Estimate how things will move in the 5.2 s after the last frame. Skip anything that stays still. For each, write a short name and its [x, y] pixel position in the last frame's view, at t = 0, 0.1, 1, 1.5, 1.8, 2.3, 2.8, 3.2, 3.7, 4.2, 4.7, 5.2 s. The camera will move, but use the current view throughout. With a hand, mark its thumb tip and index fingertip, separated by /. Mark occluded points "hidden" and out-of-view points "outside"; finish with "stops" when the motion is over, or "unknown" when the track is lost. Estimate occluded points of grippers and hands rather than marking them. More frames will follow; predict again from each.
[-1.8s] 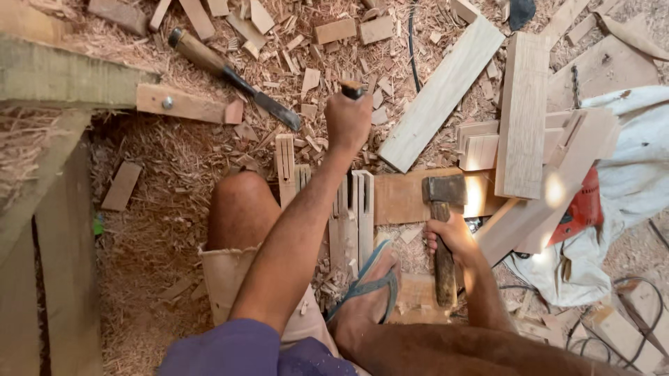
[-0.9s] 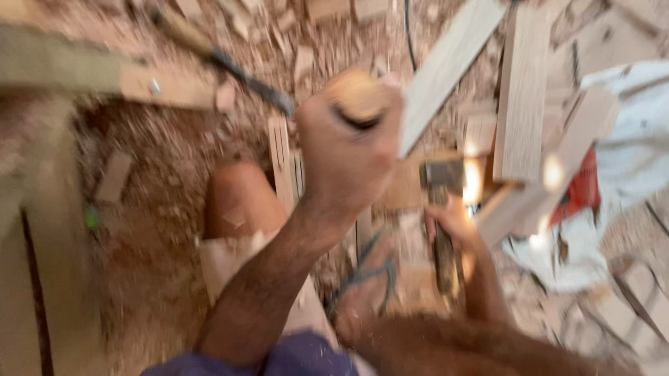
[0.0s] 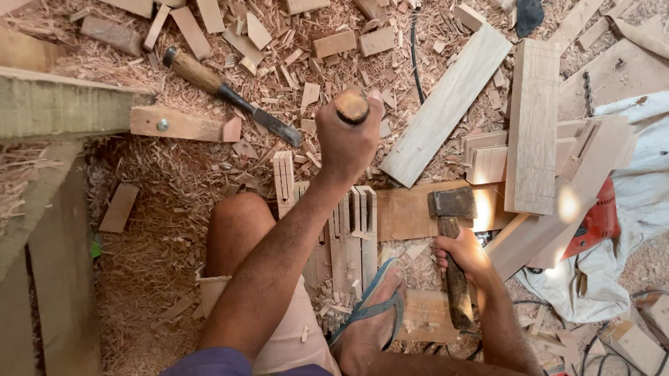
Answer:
narrow chisel with wooden handle: [350, 117] [352, 118] [359, 98] [351, 98] [354, 103] [356, 138] [304, 195] [337, 181] [356, 185] [351, 131] [348, 142] [356, 172]
hatchet with dark wooden handle: [452, 235] [451, 235] [536, 46] [428, 20] [443, 35] [394, 94] [469, 204] [480, 215] [400, 183] [404, 96] [425, 87] [462, 200]
left hand: [376, 103]/[373, 118] [377, 105]/[375, 118] [382, 67]/[383, 80] [373, 55]/[376, 66] [378, 64]/[374, 83] [382, 128]/[378, 145] [340, 162]/[334, 189] [370, 163]/[369, 176] [379, 140]/[382, 137] [372, 102]/[372, 116] [371, 123]/[372, 130] [382, 156]/[381, 175]
right hand: [434, 243]/[441, 241] [434, 244]/[441, 241] [482, 112]/[488, 125] [410, 49]/[420, 51] [404, 74]/[413, 78] [409, 125]/[408, 113] [449, 217]/[448, 203] [455, 233]/[464, 216] [407, 208]/[415, 179] [404, 127]/[408, 104] [397, 113]/[399, 111] [444, 217]/[449, 206]

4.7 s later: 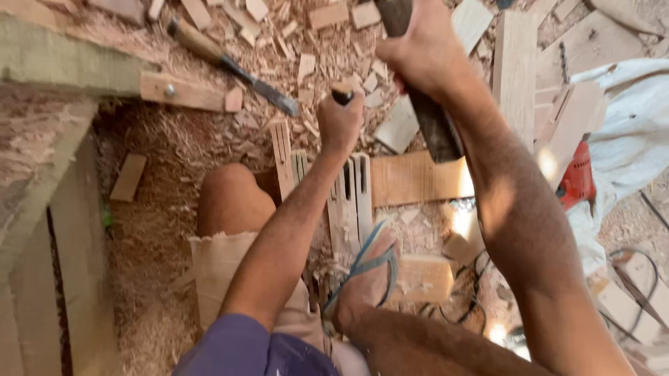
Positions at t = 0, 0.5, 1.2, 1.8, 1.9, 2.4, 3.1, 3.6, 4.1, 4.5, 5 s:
narrow chisel with wooden handle: [343, 113] [352, 133] [323, 177] [369, 191] [367, 185] [358, 152] [345, 108] [351, 167] [370, 276] [361, 260] [353, 208]
hatchet with dark wooden handle: [413, 52] [450, 166] [453, 216] [565, 249] [418, 215] [400, 202] [420, 195] [429, 249] [426, 262] [440, 256] [429, 265]
left hand: [364, 93]/[365, 101] [375, 117]/[374, 135] [349, 160]/[342, 177] [392, 174]/[384, 184] [387, 176]/[378, 183] [389, 178]/[385, 179] [374, 107]/[365, 129] [373, 185]/[364, 192] [390, 267]/[384, 269] [378, 260]/[376, 257] [371, 232]/[362, 227]
right hand: [387, 78]/[389, 77] [434, 181]/[438, 172] [432, 227]/[436, 223] [474, 243]/[481, 245] [416, 236]/[428, 230] [417, 224]/[432, 215] [408, 221]/[421, 206] [414, 267]/[417, 264] [409, 276]/[413, 278] [418, 268]/[423, 272] [409, 274]/[412, 277]

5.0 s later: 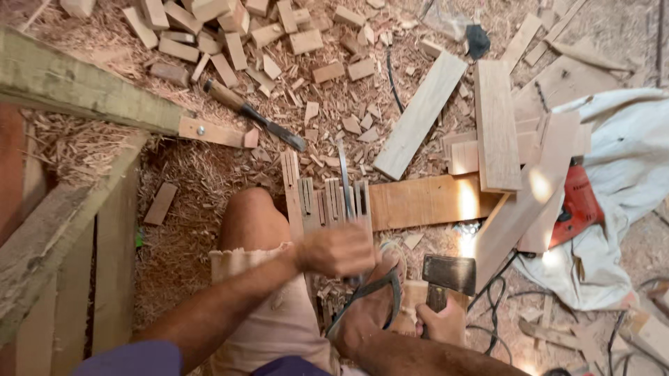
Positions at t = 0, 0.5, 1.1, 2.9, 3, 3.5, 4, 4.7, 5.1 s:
narrow chisel with wooden handle: [351, 225] [297, 187] [338, 177] [339, 135] [336, 140] [343, 158] [318, 237] [317, 173] [341, 184]
hatchet with dark wooden handle: [439, 295] [436, 289] [434, 268] [388, 88] [378, 121] [381, 135] [438, 262] [445, 250] [483, 204]
left hand: [369, 246]/[360, 242] [329, 170]/[324, 185] [360, 163]/[355, 179] [360, 118]/[360, 129] [359, 118]/[359, 128] [361, 120]/[357, 132] [346, 213]/[336, 223] [339, 159]/[336, 174] [358, 166]/[356, 181]
right hand: [419, 304]/[422, 307] [416, 302]/[421, 307] [416, 277]/[424, 271] [394, 121]/[402, 114] [386, 149]/[399, 131] [387, 164]/[394, 149] [419, 268]/[423, 269] [428, 269]/[433, 266] [458, 218]/[472, 211]

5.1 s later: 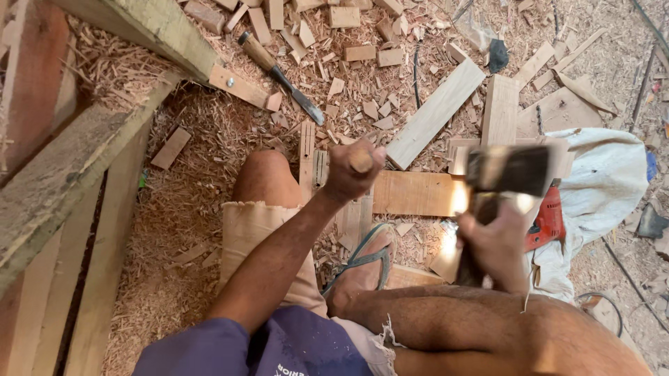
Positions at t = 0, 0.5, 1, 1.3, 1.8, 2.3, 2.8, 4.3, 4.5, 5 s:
narrow chisel with wooden handle: [361, 163] [364, 153] [347, 123] [362, 145] [349, 126] [346, 132] [357, 118] [352, 106] [348, 114] [356, 154]
hatchet with dark wooden handle: [489, 204] [457, 148] [445, 136] [390, 135] [429, 221] [413, 248] [407, 259] [450, 57] [396, 64] [424, 108]
left hand: [381, 148]/[375, 162] [388, 142]/[383, 147] [376, 110]/[369, 124] [385, 126]/[378, 136] [371, 98]/[361, 114] [365, 105]/[356, 122] [377, 105]/[371, 117] [372, 80]/[370, 90] [370, 90]/[366, 95] [375, 147]/[367, 161]
right hand: [464, 213]/[477, 209] [442, 171]/[450, 163] [428, 164]/[442, 166] [399, 144]/[408, 131] [410, 234]/[413, 234] [395, 256]/[396, 258] [393, 266]/[396, 269] [424, 80]/[432, 83] [399, 85]/[403, 79] [412, 128]/[417, 120]

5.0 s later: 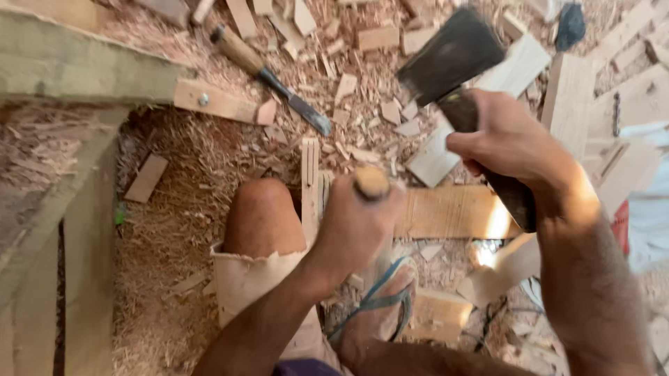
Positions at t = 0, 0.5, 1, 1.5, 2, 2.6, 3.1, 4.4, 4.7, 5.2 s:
narrow chisel with wooden handle: [370, 188] [351, 183] [375, 147] [366, 116] [367, 123] [364, 125] [362, 121] [360, 120] [362, 136] [357, 135]
hatchet with dark wooden handle: [465, 115] [526, 173] [428, 157] [404, 98] [406, 91] [398, 92] [397, 92] [523, 48] [398, 105] [463, 194]
left hand: [395, 179]/[385, 199] [386, 169]/[378, 183] [401, 131]/[397, 138] [392, 80]/[388, 100] [390, 97]/[389, 110] [384, 89]/[386, 104] [384, 92]/[384, 104] [377, 92]/[377, 108] [382, 113]/[380, 129] [371, 95]/[369, 104]
right hand: [447, 144]/[454, 130] [484, 197]/[501, 183] [433, 183]/[442, 163] [422, 117]/[422, 103] [416, 111]/[415, 91] [408, 126]/[409, 111] [406, 126]/[400, 108] [477, 77]/[487, 74] [406, 140]/[407, 124] [443, 202]/[448, 193]

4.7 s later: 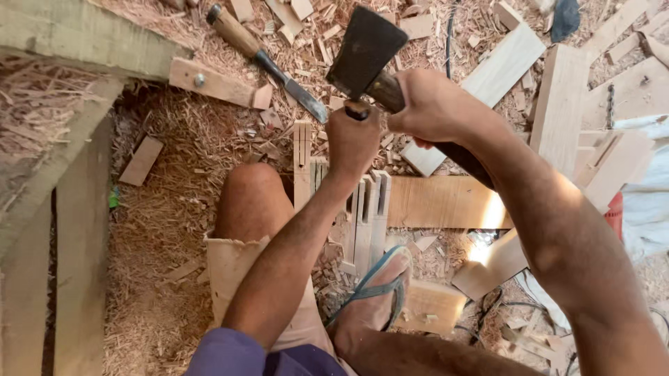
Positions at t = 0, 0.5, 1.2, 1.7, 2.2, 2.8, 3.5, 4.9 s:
narrow chisel with wooden handle: [355, 125] [351, 125] [306, 139] [330, 164] [370, 158] [359, 170] [342, 194] [373, 247]
hatchet with dark wooden handle: [389, 92] [452, 182] [436, 231] [461, 225] [548, 209] [413, 184] [452, 222] [484, 237]
left hand: [375, 103]/[373, 118] [364, 85]/[362, 94] [337, 121]/[336, 145] [366, 148]/[363, 167] [392, 147]/[386, 158] [389, 160]/[384, 156] [371, 177]/[360, 185] unknown
right hand: [397, 126]/[398, 111] [434, 192]/[439, 182] [420, 241]/[426, 242] [439, 226]/[449, 220] [460, 209]/[467, 207] [415, 196]/[424, 171] [423, 217]/[426, 236] [632, 275]/[626, 266]

